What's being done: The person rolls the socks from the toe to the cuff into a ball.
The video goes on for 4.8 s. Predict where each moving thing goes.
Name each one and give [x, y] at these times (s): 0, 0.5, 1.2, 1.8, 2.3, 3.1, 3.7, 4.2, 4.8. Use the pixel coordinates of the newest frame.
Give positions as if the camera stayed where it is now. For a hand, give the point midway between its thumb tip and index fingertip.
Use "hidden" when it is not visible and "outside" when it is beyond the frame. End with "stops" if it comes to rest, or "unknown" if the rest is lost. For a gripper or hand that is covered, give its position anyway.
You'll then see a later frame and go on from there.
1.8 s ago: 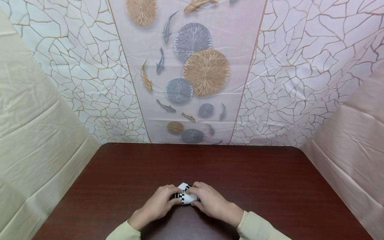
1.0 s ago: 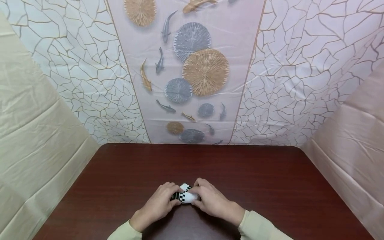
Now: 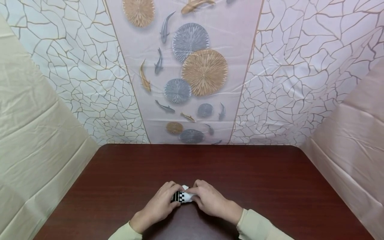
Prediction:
black and white checkered socks: [184, 195] [185, 195] [184, 196] [186, 195] [186, 196] [186, 194] [185, 193] [185, 191] [186, 187]
left hand: [186, 196] [186, 193] [188, 196] [188, 194] [189, 193] [190, 194] [191, 192] [191, 190] [192, 186]
right hand: [192, 194] [192, 195] [191, 194] [192, 196] [192, 196] [191, 193] [191, 188] [192, 183] [193, 177]

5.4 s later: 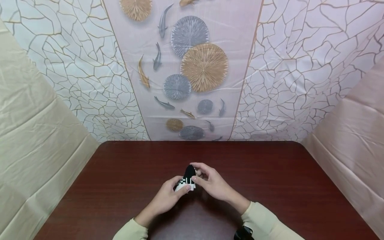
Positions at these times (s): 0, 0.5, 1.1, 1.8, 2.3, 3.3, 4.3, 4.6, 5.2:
left hand: [194, 182] [193, 177] [193, 178] [188, 172] [191, 176] [192, 179] [192, 178] [191, 179] [188, 179]
right hand: [194, 170] [195, 175] [194, 179] [194, 180] [194, 182] [192, 185] [198, 180] [195, 187] [198, 180]

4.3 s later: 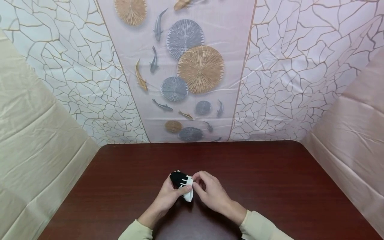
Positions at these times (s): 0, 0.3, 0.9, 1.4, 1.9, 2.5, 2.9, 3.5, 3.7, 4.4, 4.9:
black and white checkered socks: [182, 183] [182, 183] [182, 182] [188, 181] stops
right hand: [196, 181] [194, 188] [197, 181] [198, 176] [199, 174] [201, 173] [200, 172] [200, 174] [200, 174] [201, 177] [205, 165]

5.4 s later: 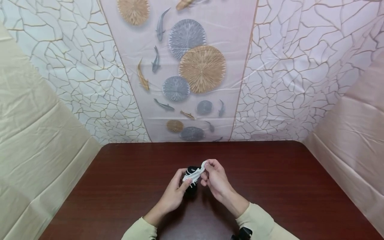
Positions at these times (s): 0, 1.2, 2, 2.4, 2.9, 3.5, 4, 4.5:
black and white checkered socks: [192, 179] [192, 182] [192, 181] [192, 179] [192, 178] [195, 186] [193, 184] [191, 177]
left hand: [196, 174] [196, 177] [194, 175] [196, 172] [197, 171] [200, 184] [198, 180] [195, 169]
right hand: [208, 163] [201, 172] [203, 175] [208, 171] [206, 171] [205, 174] [203, 171] [201, 163]

